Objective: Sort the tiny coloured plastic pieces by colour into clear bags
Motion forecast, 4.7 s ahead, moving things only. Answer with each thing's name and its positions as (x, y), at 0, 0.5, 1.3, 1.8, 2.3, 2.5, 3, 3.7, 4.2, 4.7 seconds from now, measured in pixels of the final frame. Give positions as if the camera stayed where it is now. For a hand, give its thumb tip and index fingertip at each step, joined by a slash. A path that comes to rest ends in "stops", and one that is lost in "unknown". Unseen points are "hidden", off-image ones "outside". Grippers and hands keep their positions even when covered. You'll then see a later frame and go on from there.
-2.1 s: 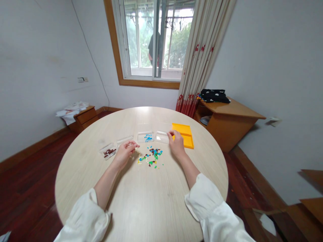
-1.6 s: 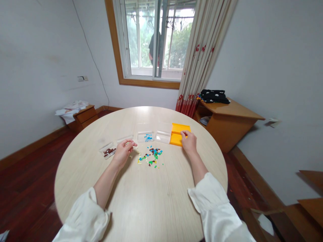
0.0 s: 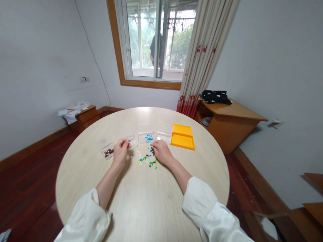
tiny blue plastic piece: hidden hidden (158, 146) (159, 145) (153, 142) (154, 141) (153, 139) hidden hidden hidden
left hand: (130, 140)/(130, 144) (127, 140)/(127, 141) (125, 141)/(126, 141) (126, 141)/(127, 141) (137, 146)/(134, 153) (141, 149)/(139, 154) (138, 152)/(140, 153) (135, 153)/(138, 153) (134, 151)/(136, 151) (134, 153)/(137, 154)
right hand: (155, 147)/(150, 146) (155, 149)/(149, 149) (160, 147)/(156, 148) (160, 145)/(158, 146) (156, 144)/(152, 144) (156, 144)/(152, 143) (154, 139)/(152, 140) (152, 138)/(149, 135) (140, 153)/(138, 153) (140, 154)/(138, 153)

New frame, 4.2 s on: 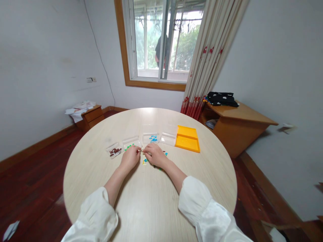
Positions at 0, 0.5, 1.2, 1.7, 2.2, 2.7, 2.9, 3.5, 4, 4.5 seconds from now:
tiny white plastic piece: hidden hidden hidden (144, 153) (147, 149) (151, 142) (156, 141) (172, 136) hidden hidden
left hand: (139, 151)/(141, 151) (139, 153)/(142, 154) (140, 153)/(142, 155) (140, 153)/(141, 154) (141, 153)/(142, 155) (144, 148)/(144, 148) (144, 147)/(144, 147) (143, 145)/(142, 149) (144, 144)/(143, 151) (148, 148)/(146, 156)
right hand: (144, 153)/(142, 153) (144, 155)/(143, 154) (143, 155)/(142, 154) (145, 153)/(145, 154) (148, 150)/(147, 151) (152, 145)/(149, 144) (157, 142)/(154, 142) (173, 139)/(171, 137) (151, 147)/(149, 145) (146, 150)/(146, 152)

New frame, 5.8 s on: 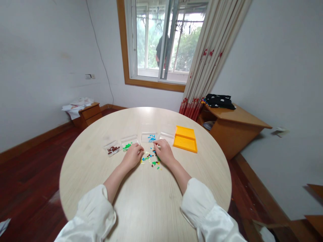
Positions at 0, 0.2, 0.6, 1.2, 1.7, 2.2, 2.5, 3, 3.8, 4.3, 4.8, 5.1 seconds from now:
tiny white plastic piece: (143, 150) (144, 148) (146, 148) (174, 136) (170, 137) hidden hidden hidden hidden hidden hidden hidden
tiny white plastic piece: hidden hidden hidden hidden hidden hidden (143, 153) (146, 149) (166, 137) (172, 137) stops
left hand: (143, 152)/(144, 153) (143, 149)/(144, 150) (145, 149)/(146, 150) (145, 152)/(148, 152) (143, 153)/(146, 153) (143, 153)/(144, 154) (144, 154)/(144, 154) (145, 149)/(145, 150) (137, 146)/(139, 146) (136, 149)/(141, 146) (137, 150)/(142, 150) (138, 150)/(141, 151)
right hand: (155, 144)/(152, 144) (148, 149)/(146, 150) (147, 148)/(145, 151) (174, 136)/(172, 137) (171, 137)/(169, 137) (156, 143)/(154, 144) (148, 150)/(146, 151) (147, 150)/(146, 152) (167, 136)/(166, 139) (173, 136)/(172, 138) stops

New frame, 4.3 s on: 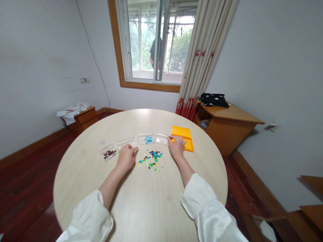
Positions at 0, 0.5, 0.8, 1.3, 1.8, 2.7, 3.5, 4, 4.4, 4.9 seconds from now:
tiny white plastic piece: hidden hidden hidden hidden (141, 147) (168, 137) (166, 137) (164, 138) hidden hidden
left hand: (133, 152)/(138, 149) (134, 152)/(138, 152) (134, 153)/(137, 153) (136, 152)/(137, 154) (141, 148)/(141, 150) (144, 150)/(146, 149) (138, 153)/(142, 155) (138, 153)/(141, 155) (142, 150)/(142, 152) (144, 148)/(145, 151)
right hand: (169, 136)/(168, 138) (167, 137)/(166, 139) (167, 137)/(166, 139) (165, 138)/(164, 140) (142, 152)/(141, 149) (169, 138)/(168, 135) (166, 139)/(165, 136) (165, 139)/(163, 137) (155, 142)/(153, 140) (142, 150)/(141, 150)

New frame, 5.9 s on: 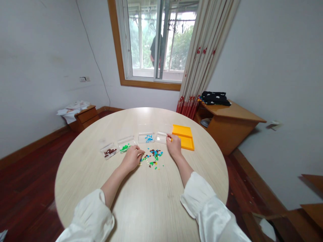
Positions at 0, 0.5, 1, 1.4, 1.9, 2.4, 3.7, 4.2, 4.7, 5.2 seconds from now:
tiny white plastic piece: hidden (142, 150) (143, 148) (161, 138) (166, 136) (163, 137) hidden hidden hidden hidden
tiny white plastic piece: hidden hidden hidden hidden hidden hidden hidden hidden (145, 159) (155, 139)
left hand: (142, 154)/(146, 154) (140, 152)/(142, 153) (143, 149)/(143, 151) (146, 155)/(148, 156) (145, 159)/(148, 160) (146, 160)/(148, 161) (139, 147)/(139, 150) (139, 146)/(137, 152) (140, 148)/(139, 150) (141, 149)/(141, 149)
right hand: (168, 137)/(166, 135) (157, 141)/(154, 140) (144, 150)/(143, 150) (161, 139)/(159, 139) (167, 138)/(165, 136) (164, 139)/(162, 137) (149, 161)/(146, 165) (148, 161)/(145, 163) (147, 160)/(145, 162) (155, 140)/(153, 139)

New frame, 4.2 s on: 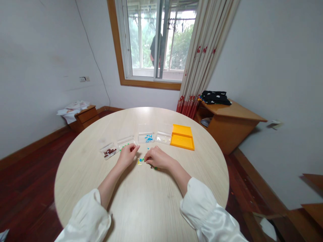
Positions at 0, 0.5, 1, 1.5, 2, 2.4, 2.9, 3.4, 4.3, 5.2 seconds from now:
tiny white plastic piece: hidden (145, 160) (154, 139) (169, 134) (169, 134) (169, 134) (166, 134) hidden hidden hidden
left hand: (139, 146)/(137, 152) (139, 148)/(139, 150) (140, 149)/(141, 149) (140, 149)/(141, 149) (140, 149)/(141, 150) (139, 149)/(140, 149) (140, 147)/(140, 148) (144, 148)/(142, 145) (138, 160)/(140, 161) (142, 148)/(142, 148)
right hand: (147, 162)/(145, 163) (147, 160)/(145, 163) (155, 140)/(153, 139) (169, 136)/(168, 135) (170, 136)/(168, 136) (170, 136)/(168, 135) (166, 136)/(164, 135) (142, 151)/(141, 151) (169, 136)/(168, 136) (144, 149)/(143, 146)

